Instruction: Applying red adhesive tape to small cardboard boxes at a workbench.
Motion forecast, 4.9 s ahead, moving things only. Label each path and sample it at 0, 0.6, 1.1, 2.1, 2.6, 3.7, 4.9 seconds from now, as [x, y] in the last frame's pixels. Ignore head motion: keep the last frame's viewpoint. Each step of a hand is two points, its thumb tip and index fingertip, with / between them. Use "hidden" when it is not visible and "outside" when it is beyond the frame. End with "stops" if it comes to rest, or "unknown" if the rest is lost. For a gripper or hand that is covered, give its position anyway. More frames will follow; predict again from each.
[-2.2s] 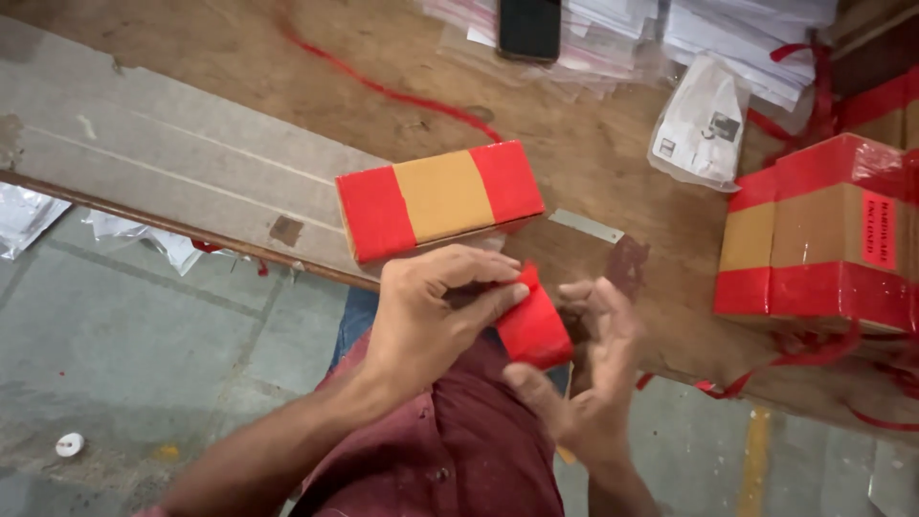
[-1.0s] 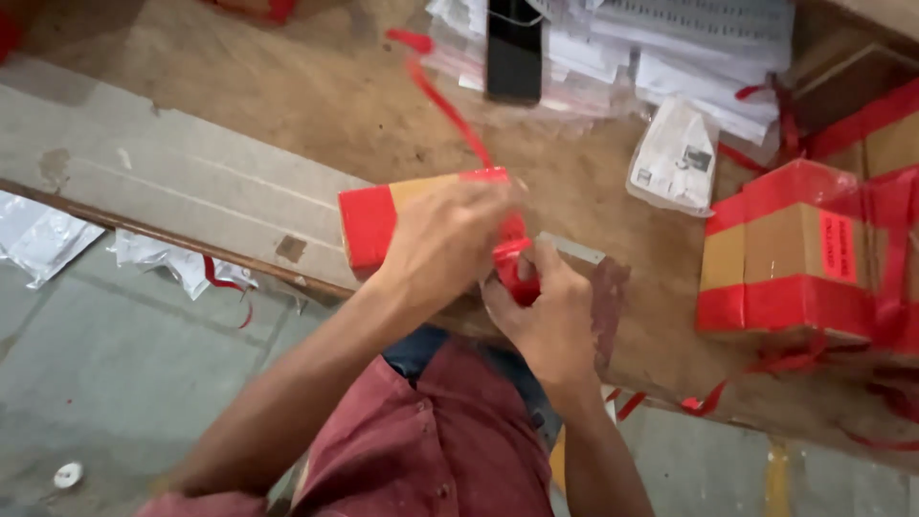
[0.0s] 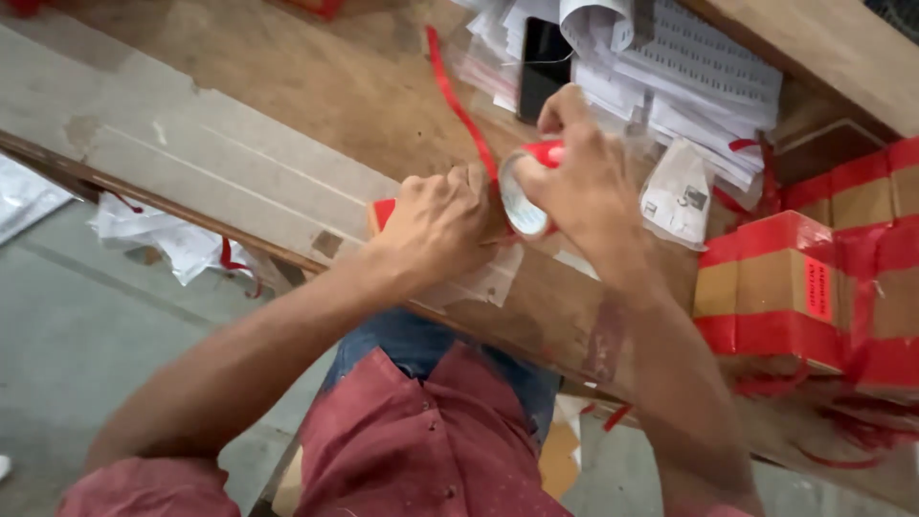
small cardboard box with red tape: [442, 223] [441, 224] [441, 206] [446, 187] stops
roll of red tape: [534, 190] [504, 283] [522, 279] [531, 267] [521, 271] [518, 281] [516, 283]
thin metal cutter blade: [576, 263] [576, 263] [567, 269] [551, 116] [528, 83] [531, 214] [516, 217]
left hand: [496, 241]/[469, 179] [485, 238]/[522, 174] [471, 233]/[540, 205] [545, 278]/[444, 181] [522, 236]/[508, 203] [507, 235]/[506, 177] [502, 235]/[502, 173]
right hand: [524, 160]/[550, 127] [507, 260]/[540, 192] [563, 340]/[592, 274] [559, 158]/[546, 157] [534, 114]/[525, 123] [555, 224]/[550, 203] [543, 221]/[528, 203]

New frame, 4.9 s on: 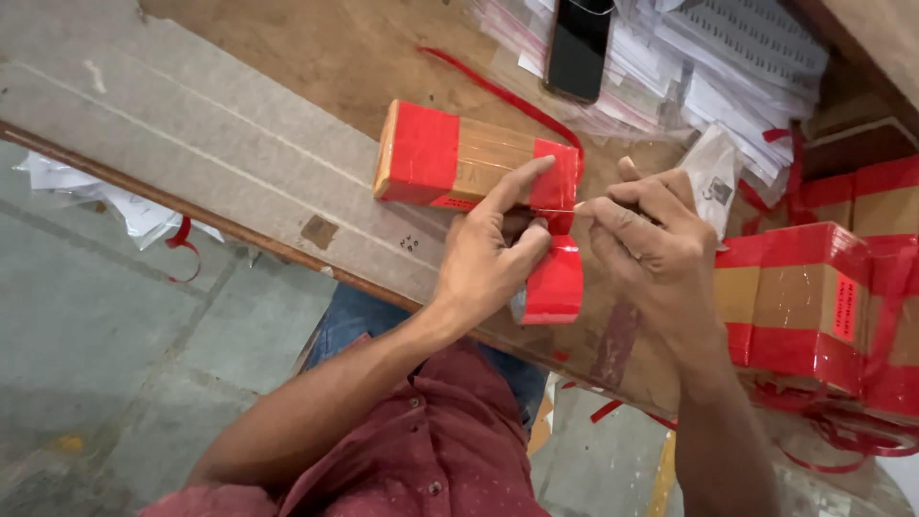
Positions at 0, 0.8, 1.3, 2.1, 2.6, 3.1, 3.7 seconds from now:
small cardboard box with red tape: [478, 165] [478, 165] [475, 165] [195, 31] [59, 9] outside outside
roll of red tape: [549, 283] [544, 312] [498, 357] [399, 386] [379, 388] [359, 382] [364, 381]
thin metal cutter blade: [560, 211] [591, 244] hidden hidden hidden hidden hidden
left hand: [540, 229]/[545, 156] [534, 261]/[546, 183] [497, 312]/[498, 220] [386, 340]/[376, 245] [359, 349]/[357, 261] [340, 345]/[330, 256] [346, 348]/[339, 253]
right hand: [589, 219]/[580, 199] [613, 252]/[611, 234] [531, 220]/[552, 130] [248, 132]/outside [60, 89]/outside [23, 25]/outside [2, 17]/outside

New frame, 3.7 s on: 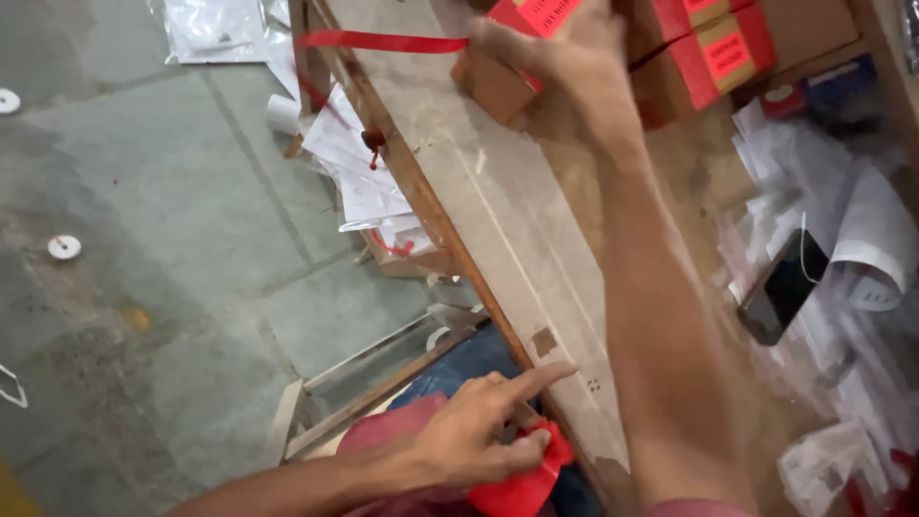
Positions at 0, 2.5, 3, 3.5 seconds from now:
roll of red tape: [517, 474] [494, 462] [484, 458] [515, 443]
left hand: [531, 444]/[570, 361] [507, 426]/[520, 350] [499, 423]/[517, 348] [517, 406]/[526, 314]

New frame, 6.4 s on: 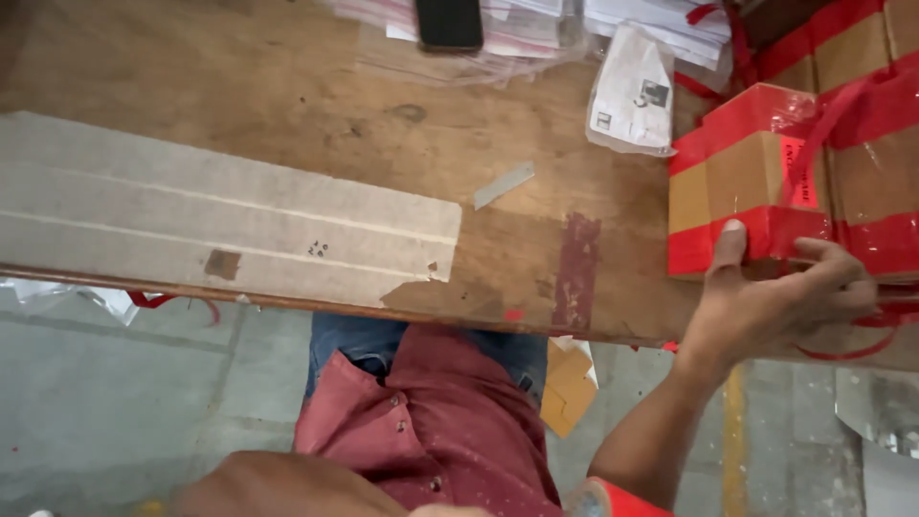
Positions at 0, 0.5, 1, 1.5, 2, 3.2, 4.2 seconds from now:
roll of red tape: [615, 501] [594, 496] [570, 492] [567, 494] [559, 494] [562, 483] [515, 483]
thin metal cutter blade: [504, 184] [504, 184] [504, 184] [507, 303] [533, 337] hidden [439, 228]
small cardboard box with red tape: [765, 172] [729, 170] [339, 250] [324, 227] [323, 226] [323, 226] [315, 226]
right hand: [730, 249]/[798, 253] [701, 252]/[784, 245] [496, 248]/[506, 153] [506, 356]/[520, 270] [540, 320]/[525, 306] [563, 300]/[561, 289] [487, 217]/[444, 209]

